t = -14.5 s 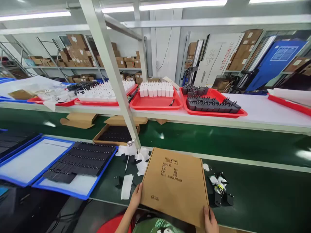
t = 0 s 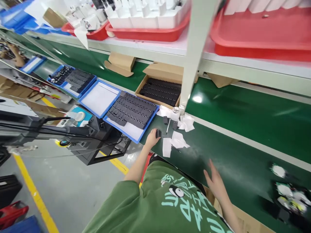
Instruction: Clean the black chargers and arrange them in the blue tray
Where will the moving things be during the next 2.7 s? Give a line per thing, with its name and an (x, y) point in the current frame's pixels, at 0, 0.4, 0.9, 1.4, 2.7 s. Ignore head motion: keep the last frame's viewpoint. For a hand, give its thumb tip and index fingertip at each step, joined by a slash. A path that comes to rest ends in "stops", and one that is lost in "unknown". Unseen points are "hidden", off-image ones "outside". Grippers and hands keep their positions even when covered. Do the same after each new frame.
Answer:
single black charger: (158, 133) (132, 128) (104, 121) (110, 114) hidden
row of black chargers: (117, 119) (117, 119) (117, 119) (117, 119) (130, 134)
left hand: (161, 134)/(159, 129) (148, 131)/(148, 127) (106, 117)/(104, 115) (112, 113)/(111, 112) (124, 141)/(126, 132)
right hand: (203, 169)/(209, 160) (168, 143)/(175, 140) (153, 146)/(155, 141) (145, 145)/(144, 140) (130, 142)/(134, 134)

